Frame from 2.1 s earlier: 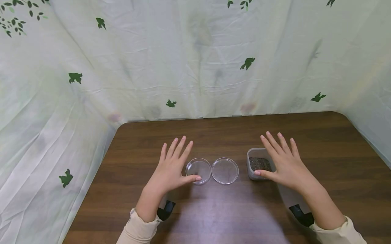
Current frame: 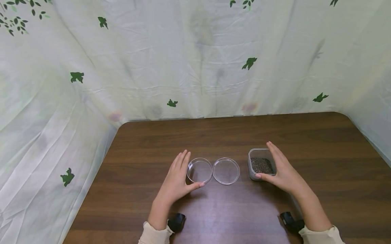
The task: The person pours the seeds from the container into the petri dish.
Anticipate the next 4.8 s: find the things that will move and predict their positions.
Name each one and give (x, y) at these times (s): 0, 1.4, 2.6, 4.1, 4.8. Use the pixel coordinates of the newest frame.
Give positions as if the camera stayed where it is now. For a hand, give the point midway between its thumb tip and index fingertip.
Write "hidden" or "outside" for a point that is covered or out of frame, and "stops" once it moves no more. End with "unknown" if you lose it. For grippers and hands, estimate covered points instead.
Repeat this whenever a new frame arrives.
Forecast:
clear square plastic seed container: (263, 163) (263, 163) (264, 164) (265, 160) (260, 155)
right hand: (256, 158) (261, 159) (260, 164) (264, 158) (259, 154)

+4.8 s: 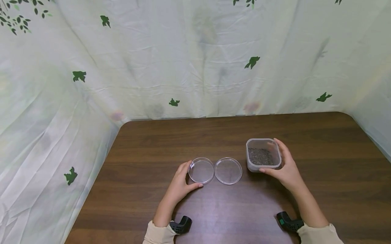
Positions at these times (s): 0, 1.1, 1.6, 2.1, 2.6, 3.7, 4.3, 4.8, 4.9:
clear square plastic seed container: (263, 155) (242, 148) (234, 150) (226, 152) (219, 154) (212, 155) stops
right hand: (262, 154) (241, 149) (232, 149) (224, 152) (217, 154) (210, 156) stops

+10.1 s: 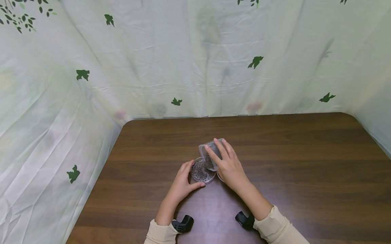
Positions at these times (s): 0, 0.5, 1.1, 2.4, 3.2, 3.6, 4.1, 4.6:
clear square plastic seed container: (211, 155) (211, 155) (212, 154) (212, 153) (213, 152) (215, 151) (218, 150) (223, 148)
right hand: (208, 155) (208, 155) (208, 155) (209, 154) (211, 152) (214, 151) (217, 150) (222, 149)

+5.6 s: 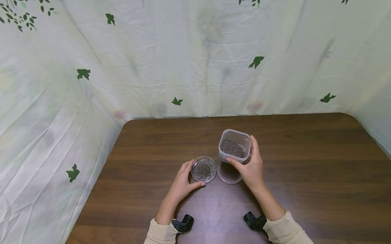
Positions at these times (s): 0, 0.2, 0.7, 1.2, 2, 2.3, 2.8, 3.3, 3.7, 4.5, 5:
clear square plastic seed container: (235, 146) (237, 146) (244, 147) (250, 147) (262, 146) (265, 146) (270, 147) (274, 148) (275, 149) stops
right hand: (233, 147) (236, 148) (243, 148) (249, 148) (260, 147) (264, 147) (269, 147) (273, 148) (274, 148) stops

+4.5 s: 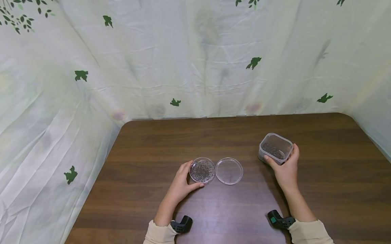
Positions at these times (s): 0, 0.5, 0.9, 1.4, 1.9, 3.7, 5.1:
right hand: (274, 150) (274, 150) (276, 148) (278, 147) (276, 148) (248, 158) (235, 165)

